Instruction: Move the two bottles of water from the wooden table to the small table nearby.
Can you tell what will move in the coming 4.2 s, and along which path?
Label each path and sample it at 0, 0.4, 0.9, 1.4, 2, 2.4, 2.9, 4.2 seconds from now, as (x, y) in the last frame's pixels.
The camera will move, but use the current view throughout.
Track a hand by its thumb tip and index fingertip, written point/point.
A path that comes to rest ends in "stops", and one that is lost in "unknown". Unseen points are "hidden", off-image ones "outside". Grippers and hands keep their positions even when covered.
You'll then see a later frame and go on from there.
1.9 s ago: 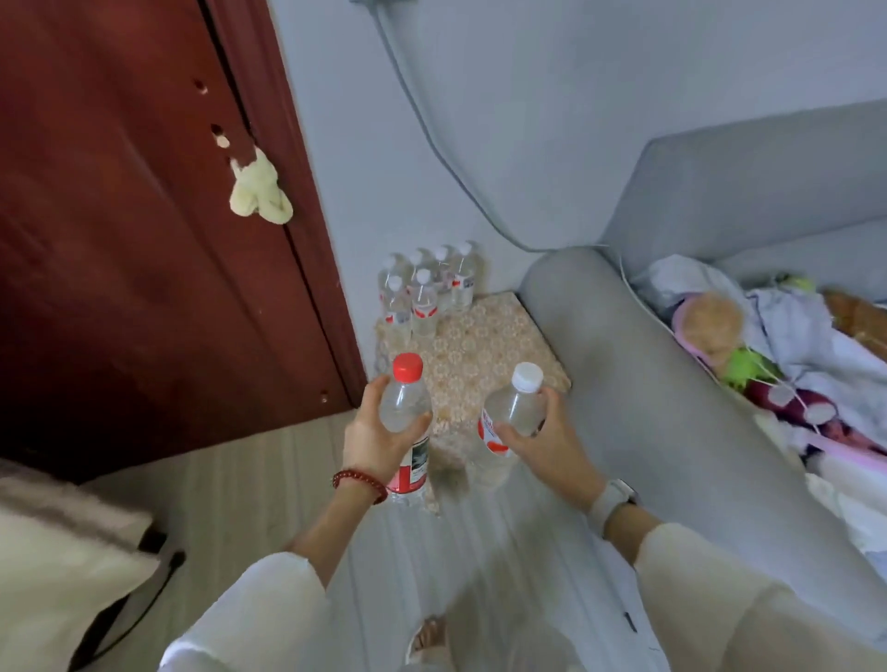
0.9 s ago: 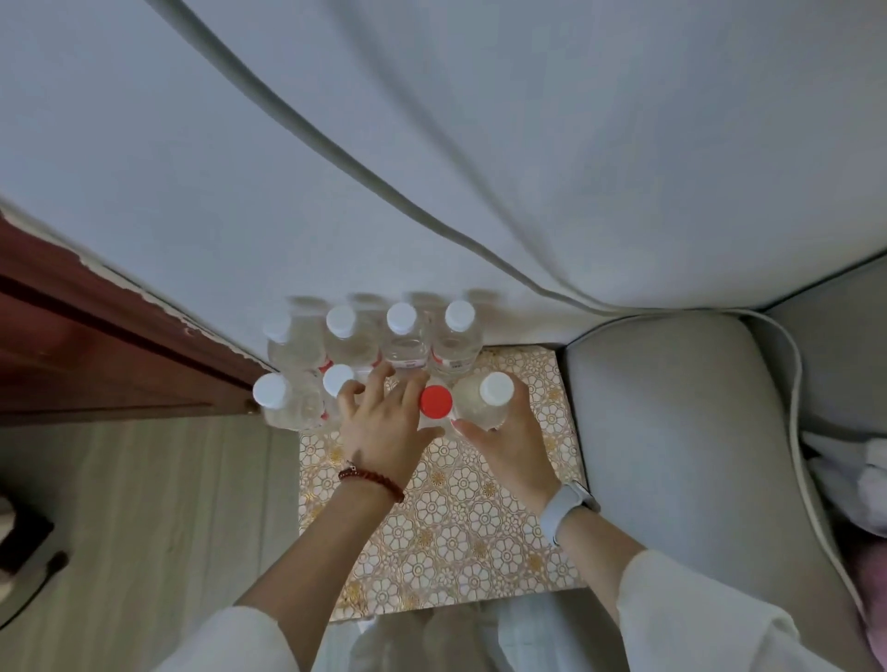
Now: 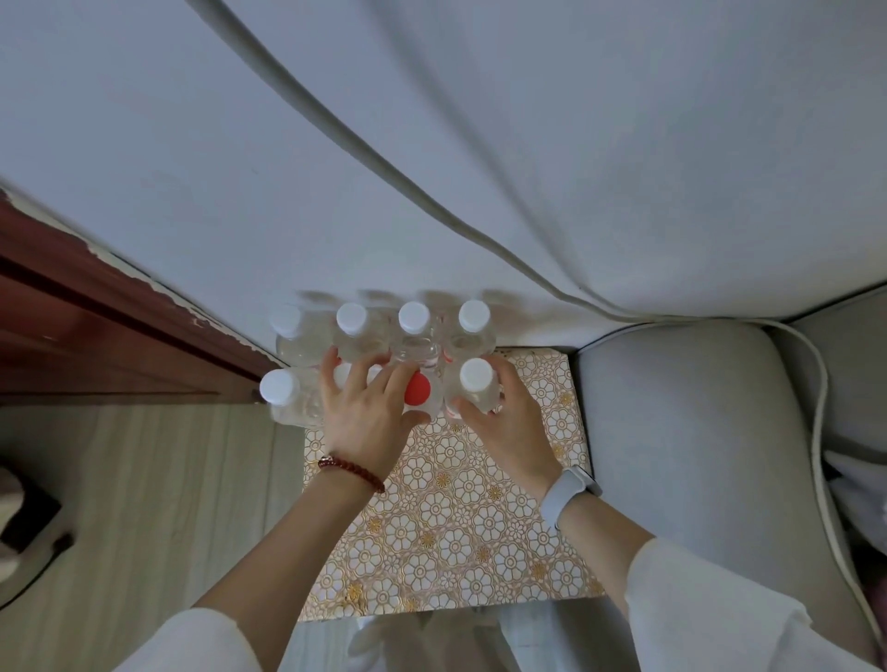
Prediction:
left hand: (420, 417)/(405, 375) (427, 416)/(401, 340) (125, 576)/(108, 523) unknown
right hand: (453, 399)/(472, 359) (449, 406)/(477, 347) (247, 538)/(250, 496) unknown

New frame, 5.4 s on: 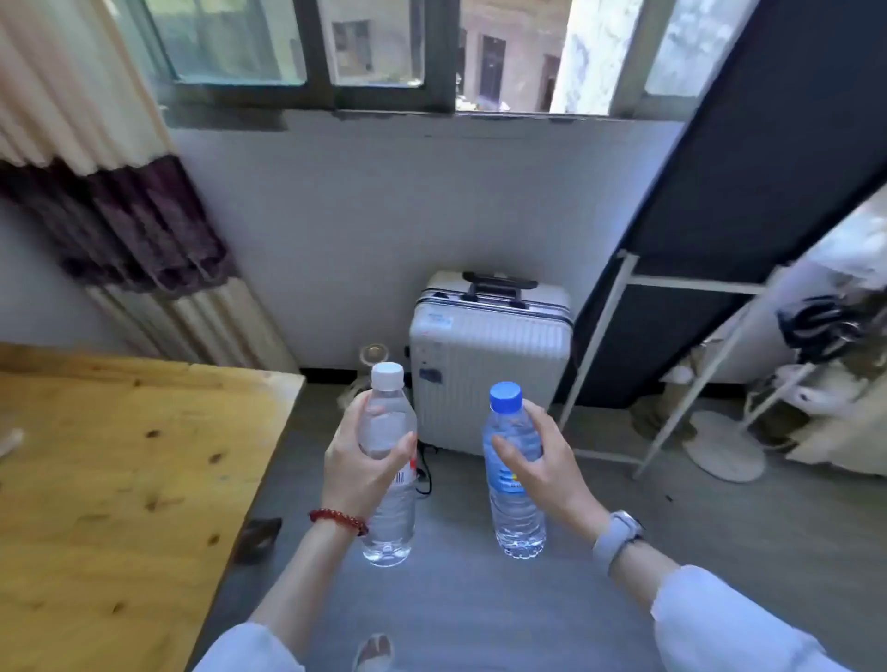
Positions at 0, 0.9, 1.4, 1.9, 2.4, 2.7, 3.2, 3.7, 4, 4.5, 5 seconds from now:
white-capped water bottle: (388, 464) outside outside outside outside outside outside outside outside hidden hidden
small blue-capped water bottle: (513, 471) outside outside hidden hidden outside outside outside outside hidden hidden
left hand: (418, 436)/(388, 392) outside outside outside outside outside outside outside outside outside outside
right hand: (493, 442)/(504, 405) outside outside unknown

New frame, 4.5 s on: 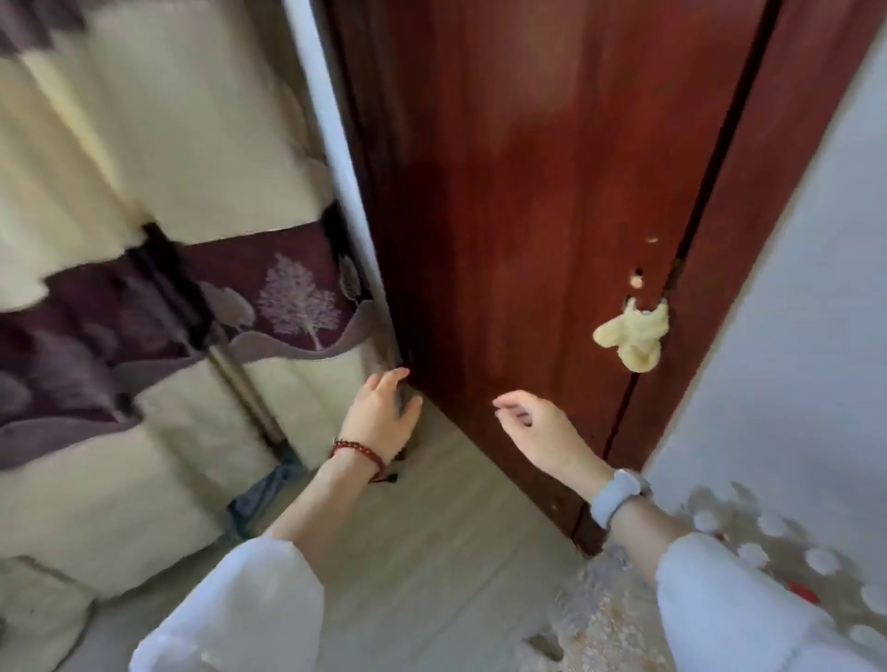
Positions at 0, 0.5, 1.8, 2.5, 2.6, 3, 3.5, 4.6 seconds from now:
left hand: (411, 398)/(401, 372) outside unknown
right hand: (493, 413)/(482, 406) outside unknown

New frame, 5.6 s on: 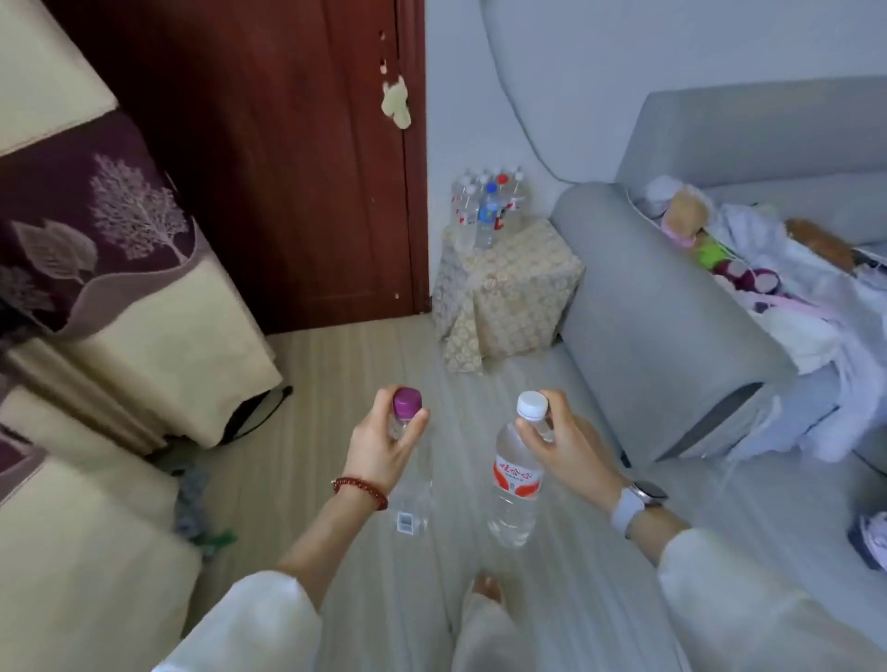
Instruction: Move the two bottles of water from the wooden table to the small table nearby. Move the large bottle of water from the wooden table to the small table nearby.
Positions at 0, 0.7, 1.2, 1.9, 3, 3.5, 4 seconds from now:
purple-capped clear bottle: (409, 464) (496, 182) (517, 180) (511, 185) (525, 137) hidden hidden
white-capped bottle with red label: (518, 471) (542, 222) (541, 202) (521, 197) (538, 132) hidden hidden
left hand: (421, 420)/(406, 405) (505, 198)/(493, 192) (515, 206)/(511, 198) (513, 211)/(502, 201) (418, 156)/(406, 153) outside unknown
right hand: (515, 428)/(533, 409) (543, 198)/(551, 194) (540, 192)/(541, 189) (523, 195)/(520, 191) (439, 146)/(430, 148) (320, 503)/(302, 531) unknown

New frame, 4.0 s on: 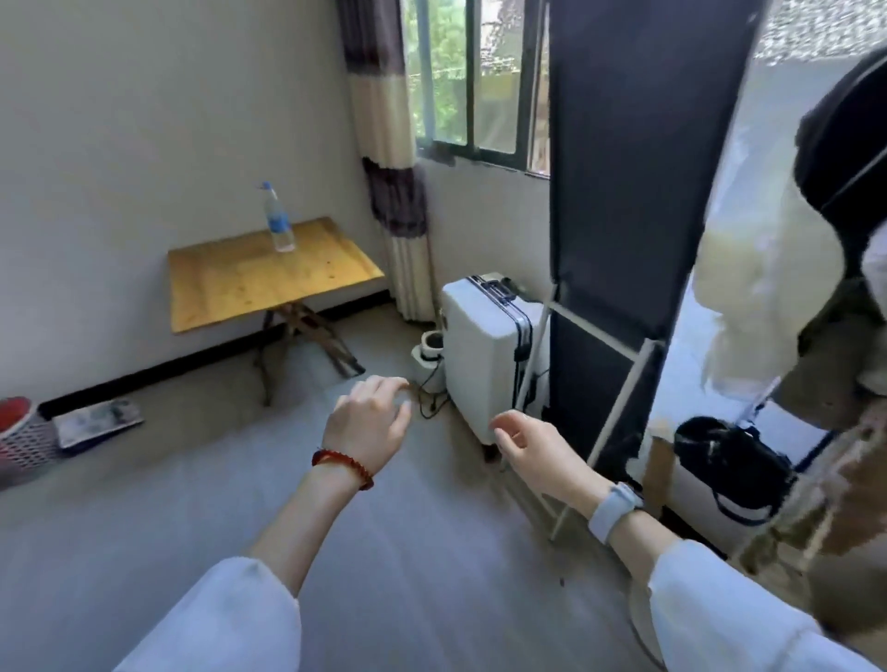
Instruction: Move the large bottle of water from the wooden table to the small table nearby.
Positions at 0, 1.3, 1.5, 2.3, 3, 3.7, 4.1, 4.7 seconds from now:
large water bottle with blue handle: (277, 219) (277, 219) (277, 219) (256, 222) (260, 229) (356, 224) (409, 278) (502, 521)
left hand: (407, 404)/(406, 386) (247, 182)/(247, 183) (250, 174)/(245, 173) (245, 197)/(241, 194) (238, 201)/(236, 205) (358, 200)/(359, 199) (418, 252)/(428, 250) (534, 513)/(576, 517)
right hand: (500, 432)/(493, 429) (297, 198)/(295, 201) (297, 199)/(296, 201) (263, 233)/(269, 222) (269, 231)/(274, 226) (339, 216)/(354, 213) (388, 262)/(399, 256) (474, 464)/(504, 526)

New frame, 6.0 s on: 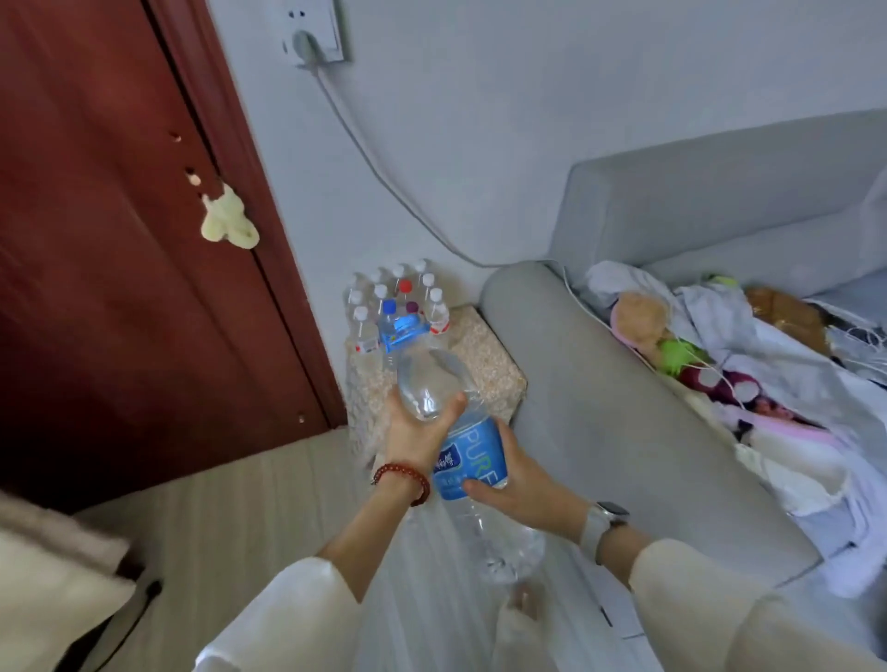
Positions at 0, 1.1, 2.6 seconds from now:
large water bottle with blue handle: (462, 446) (474, 273) (455, 261)
left hand: (460, 400)/(415, 385) (481, 279)/(463, 257) (456, 259)/(448, 242)
right hand: (458, 485)/(474, 421) (468, 297)/(477, 273) (453, 281)/(453, 262)

